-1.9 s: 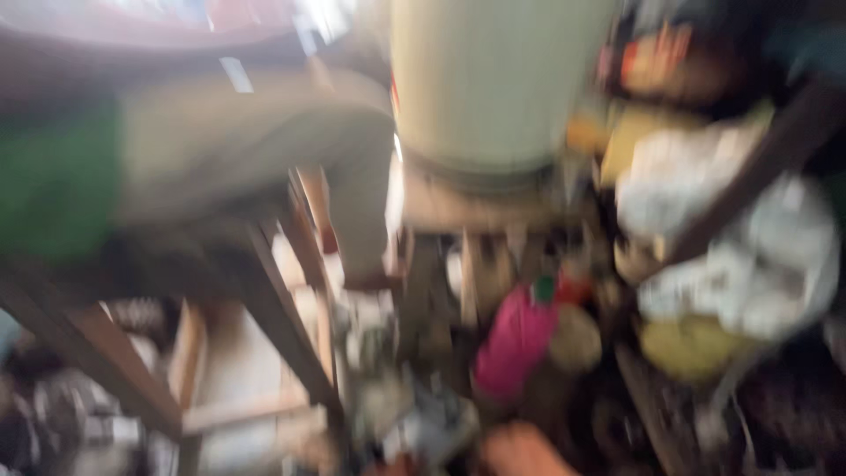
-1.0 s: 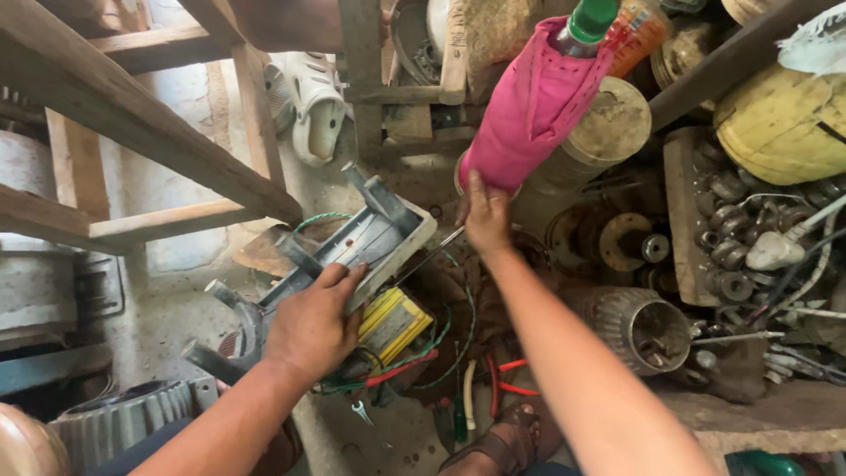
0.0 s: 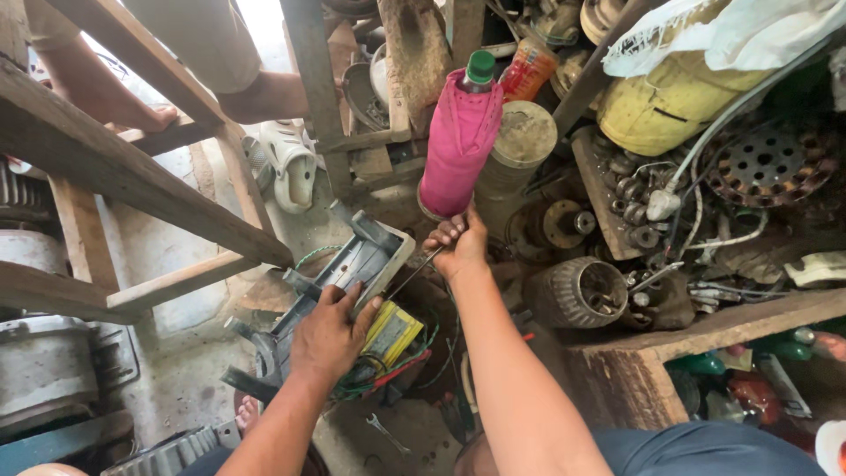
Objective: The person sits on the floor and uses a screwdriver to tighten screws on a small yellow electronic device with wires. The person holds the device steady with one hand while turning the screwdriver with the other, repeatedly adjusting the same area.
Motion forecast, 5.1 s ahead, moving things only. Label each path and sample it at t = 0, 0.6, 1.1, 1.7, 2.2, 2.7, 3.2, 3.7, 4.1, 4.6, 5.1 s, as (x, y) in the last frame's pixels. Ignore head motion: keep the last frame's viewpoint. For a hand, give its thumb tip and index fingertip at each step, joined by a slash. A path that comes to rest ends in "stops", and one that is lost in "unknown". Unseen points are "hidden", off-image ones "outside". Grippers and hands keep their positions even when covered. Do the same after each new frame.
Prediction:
long metal wrench: (420, 268) (367, 347) (368, 359) (445, 281) (427, 276) (422, 272) (415, 283) (412, 276) (413, 274) (424, 281) (442, 285)
left hand: (377, 303)/(359, 283) (370, 292)/(353, 278) (368, 291)/(353, 274) (368, 290)/(360, 279) (368, 291)/(355, 280) (369, 297)/(357, 282) (370, 298)/(356, 283) (364, 307)/(352, 288) (363, 307)/(349, 289) (364, 306)/(349, 287) (395, 310)/(350, 302)
right hand: (473, 200)/(464, 230) (343, 410)/(354, 409) (326, 430)/(344, 418) (506, 219)/(504, 256) (478, 216)/(479, 251) (471, 215)/(467, 247) (462, 241)/(447, 253) (462, 230)/(443, 246) (464, 229)/(445, 245) (473, 247)/(455, 262) (456, 274)/(477, 288)

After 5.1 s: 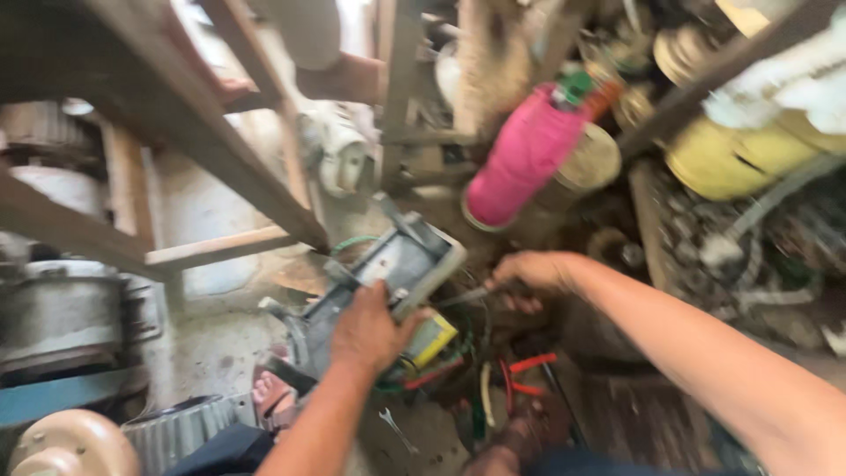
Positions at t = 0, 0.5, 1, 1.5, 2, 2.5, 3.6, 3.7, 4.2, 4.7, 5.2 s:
long metal wrench: (473, 294) (481, 318) (443, 333) (398, 351) (392, 334) (502, 297) (450, 286) (447, 286) (448, 287) (467, 295) (476, 296)
left hand: (432, 312)/(385, 296) (443, 298)/(399, 290) (436, 300)/(401, 279) (415, 292)/(397, 276) (416, 290)/(391, 280) (419, 290)/(394, 278) (419, 296)/(395, 281) stops
right hand: (490, 285)/(508, 302) (497, 320)/(511, 342) (356, 373)/(369, 358) (374, 407)/(377, 369) (378, 375)/(383, 370) (543, 280)/(520, 293) (493, 255)/(479, 273) (488, 253)/(475, 270) (488, 258)/(477, 274) (502, 277)/(487, 291) (541, 284)/(506, 291)

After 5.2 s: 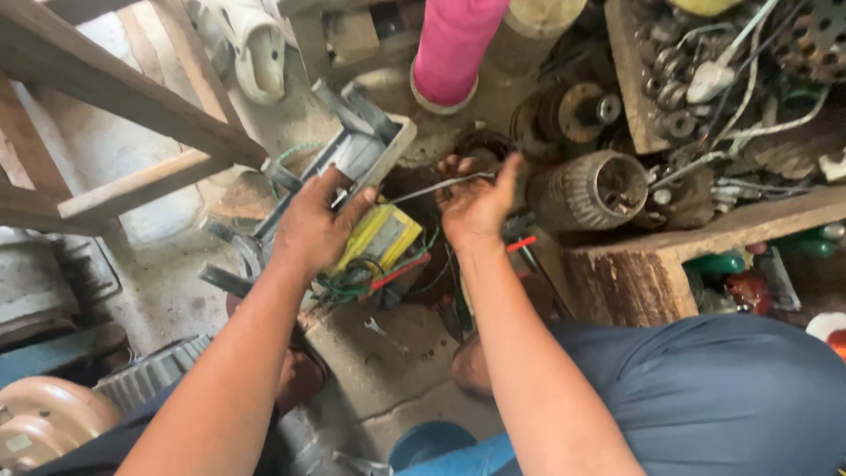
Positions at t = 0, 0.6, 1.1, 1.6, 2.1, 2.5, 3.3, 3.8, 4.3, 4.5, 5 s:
long metal wrench: (440, 186) (392, 213) (418, 199) (435, 189) (449, 181) (440, 179) (414, 198) (388, 220) (363, 241) stops
right hand: (510, 161)/(472, 175) (442, 217)/(439, 242) (322, 338)/(286, 316) (478, 162)/(479, 196) (538, 123)/(520, 165) (523, 135)/(505, 170) (448, 200)/(462, 227) (286, 333)/(285, 305) (322, 309)/(346, 289) (321, 320)/(342, 274) (347, 333)/(344, 290)

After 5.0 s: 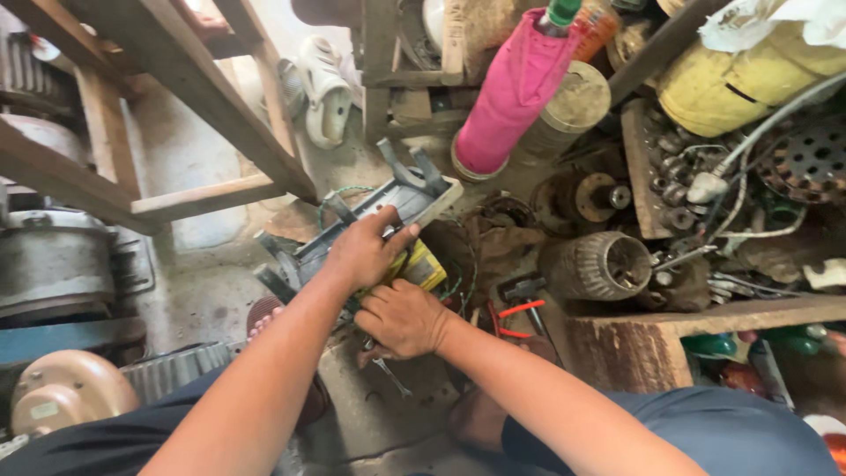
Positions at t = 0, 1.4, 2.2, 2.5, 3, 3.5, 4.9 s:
long metal wrench: (393, 275) (467, 242) (465, 245) (466, 242) (470, 244) (474, 240) (481, 246)
left hand: (415, 229)/(397, 220) (417, 229)/(399, 222) (418, 229)/(396, 223) (418, 229)/(398, 223) (419, 231)/(397, 222) (415, 233)/(394, 228) (395, 234)/(398, 225)
right hand: (362, 362)/(367, 320) (535, 222)/(505, 234) (532, 233)/(501, 235) (544, 229)/(504, 230) (544, 237)/(506, 237) (526, 221)/(498, 227) (509, 224)/(503, 242)

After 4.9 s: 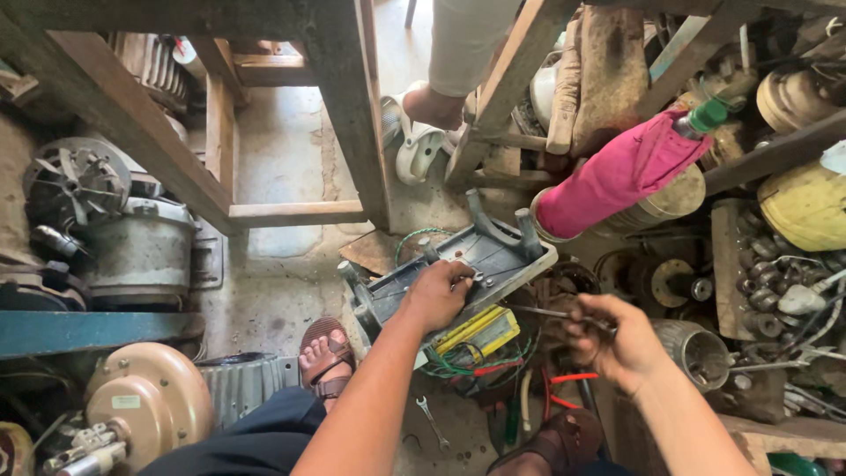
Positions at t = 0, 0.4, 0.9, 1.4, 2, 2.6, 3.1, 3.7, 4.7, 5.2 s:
long metal wrench: (555, 313) (571, 304) (564, 296) (558, 314) (511, 330) (433, 338) hidden hidden (466, 354) (478, 342)
left hand: (469, 283)/(470, 274) (475, 288)/(481, 277) (478, 289)/(484, 278) (501, 317)/(472, 282) (495, 319)/(466, 282) (479, 306)/(454, 276) (456, 315)/(419, 289) (441, 312)/(426, 288) (490, 306)/(478, 276) (487, 301)/(474, 275)
right hand: (589, 298)/(580, 314) (608, 271)/(606, 302) (604, 256)/(607, 291) (592, 291)/(587, 314) (517, 385)/(514, 357) (390, 378)/(399, 373) (380, 380)/(386, 375) (378, 376)/(385, 375) (455, 379)/(457, 370) (481, 367)/(473, 348)

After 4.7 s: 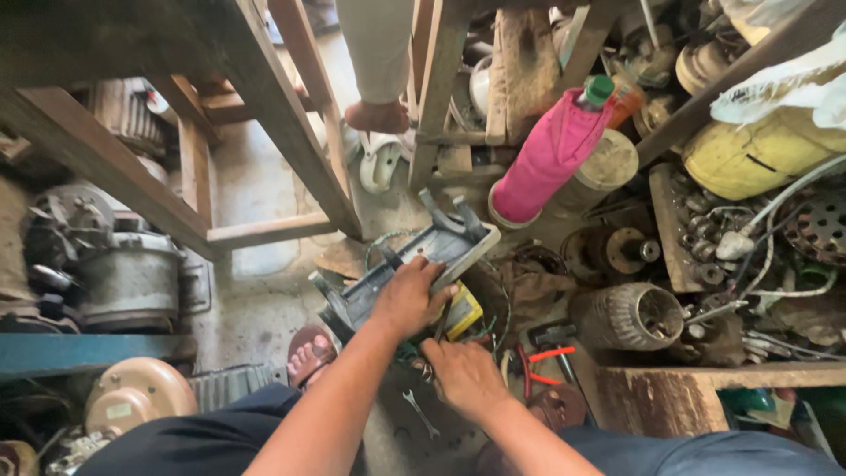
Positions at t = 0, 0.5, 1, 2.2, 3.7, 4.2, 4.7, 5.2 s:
long metal wrench: (436, 337) (447, 325) (447, 303) (478, 349) (508, 269) (485, 285) hidden hidden
right hand: (429, 362)/(430, 352) (453, 348)/(443, 331) (443, 338)/(438, 325) (459, 326)/(470, 324) (580, 249)/(550, 256) (544, 276)/(524, 297) (393, 379)/(386, 364) (566, 267)/(541, 286)

